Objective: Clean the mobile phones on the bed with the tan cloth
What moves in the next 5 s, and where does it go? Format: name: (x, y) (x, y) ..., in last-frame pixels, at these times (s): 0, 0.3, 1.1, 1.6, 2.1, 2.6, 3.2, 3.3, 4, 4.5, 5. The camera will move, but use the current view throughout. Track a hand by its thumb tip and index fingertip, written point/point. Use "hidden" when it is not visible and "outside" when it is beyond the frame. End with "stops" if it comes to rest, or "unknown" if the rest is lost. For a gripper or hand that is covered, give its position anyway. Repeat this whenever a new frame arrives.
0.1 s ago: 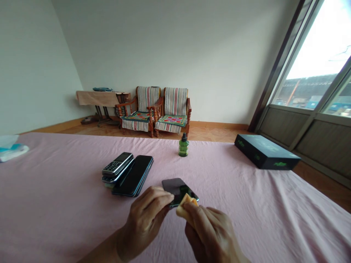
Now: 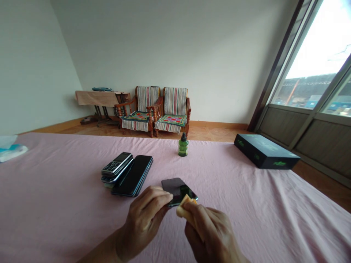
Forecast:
blue-backed smartphone: (178, 191) (176, 191) (176, 190) (176, 191) (179, 197) (158, 176) (175, 185) (176, 187) (178, 198) (191, 217) (191, 216)
tan cloth: (185, 205) (186, 208) (187, 205) (191, 198) (206, 192) (202, 193) (201, 195) (201, 195) (199, 196) (196, 200) (196, 197)
left hand: (167, 203)/(175, 201) (165, 198)/(171, 196) (165, 200)/(172, 198) (167, 202)/(173, 200) (164, 210)/(174, 205) (151, 186)/(149, 182) (164, 190)/(156, 174) (167, 194)/(158, 174) (180, 216)/(166, 189) (188, 251)/(185, 229) (186, 253)/(184, 238)
right hand: (191, 217)/(182, 207) (193, 215)/(182, 212) (194, 219)/(186, 197) (196, 212)/(187, 191) (209, 195)/(200, 187) (205, 197)/(197, 192) (202, 197)/(194, 198) (201, 197)/(195, 200) (201, 199)/(195, 202) (199, 205)/(197, 217) (199, 201)/(194, 208)

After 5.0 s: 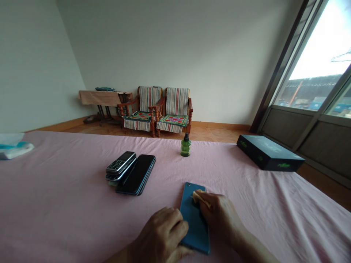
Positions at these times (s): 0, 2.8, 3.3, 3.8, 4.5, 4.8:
tan cloth: (199, 197) (190, 204) (193, 202) (192, 188) (191, 219) (197, 185)
right hand: (202, 202)/(197, 209) (195, 209)/(188, 202) (200, 207)/(190, 198) (196, 193)/(190, 191) (196, 225)/(187, 218) (200, 190)/(195, 190)

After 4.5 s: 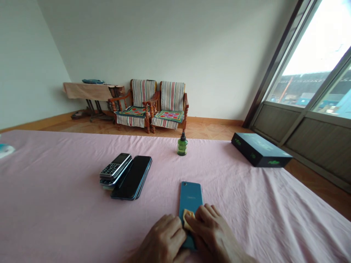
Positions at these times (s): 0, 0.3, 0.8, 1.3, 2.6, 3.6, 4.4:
blue-backed smartphone: (191, 210) (193, 214) (192, 213) (191, 217) (192, 215) (192, 217) (192, 213)
tan cloth: (189, 220) (194, 186) (200, 227) (190, 192) (196, 243) (191, 243) (202, 200)
left hand: (185, 246)/(186, 246) (189, 247)/(190, 242) (187, 247)/(188, 248) (189, 254)/(190, 245) (183, 244)/(187, 203) (184, 250)/(185, 198) (187, 245)/(187, 204)
right hand: (194, 225)/(186, 219) (197, 190)/(192, 190) (204, 231)/(196, 223) (192, 197)/(188, 197) (201, 250)/(191, 240) (196, 250)/(186, 245) (202, 201)/(193, 206)

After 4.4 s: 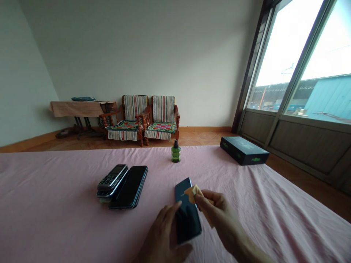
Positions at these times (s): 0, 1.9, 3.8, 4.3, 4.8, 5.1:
blue-backed smartphone: (187, 210) (212, 178) stops
tan cloth: (194, 194) (216, 195) hidden hidden (209, 202) (209, 201)
black smartphone: (132, 186) (132, 186) (133, 186) (151, 198) (172, 211) (181, 215)
left hand: (186, 244)/(183, 204) (213, 176)/(212, 174) (130, 200)/(123, 186) (145, 213)/(141, 194) (168, 244)/(167, 209) (175, 255)/(179, 229)
right hand: (193, 193)/(188, 202) (217, 198)/(214, 206) unknown

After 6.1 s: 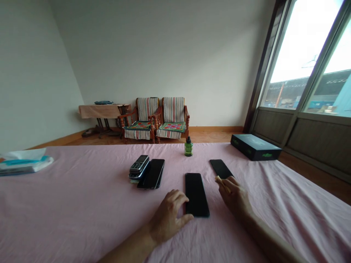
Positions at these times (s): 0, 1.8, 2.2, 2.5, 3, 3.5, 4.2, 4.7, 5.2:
tan cloth: (220, 182) (190, 177) (186, 173) (186, 174) (187, 193) (190, 206) (200, 197) (196, 171) (202, 200)
right hand: (218, 182)/(218, 186) (194, 181)/(189, 179) (189, 176)/(187, 177) (188, 177)/(185, 177) (190, 197)/(188, 197) (192, 210)/(188, 207) (205, 202)/(197, 196) (198, 174)/(195, 174) (206, 207)/(200, 203)

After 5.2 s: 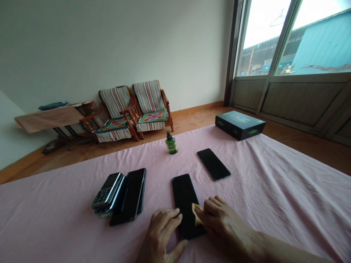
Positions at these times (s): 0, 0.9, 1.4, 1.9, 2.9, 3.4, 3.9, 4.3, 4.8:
tan cloth: (197, 214) (181, 175) (182, 175) (190, 181) (187, 176) (176, 175) (170, 182) (173, 201) (177, 227)
left hand: (183, 237)/(185, 219) (186, 241)/(184, 219) (187, 243)/(185, 220) (186, 241)/(184, 219) (184, 238)/(184, 218) (185, 240)/(185, 221) (185, 239)/(185, 220) (183, 240)/(187, 222) (178, 241)/(175, 199)
right hand: (203, 222)/(195, 219) (184, 180)/(183, 182) (185, 179)/(183, 181) (195, 184)/(190, 187) (191, 178)/(188, 182) (180, 178)/(178, 181) (173, 183)/(172, 187) (181, 203)/(176, 206) (185, 224)/(180, 230)

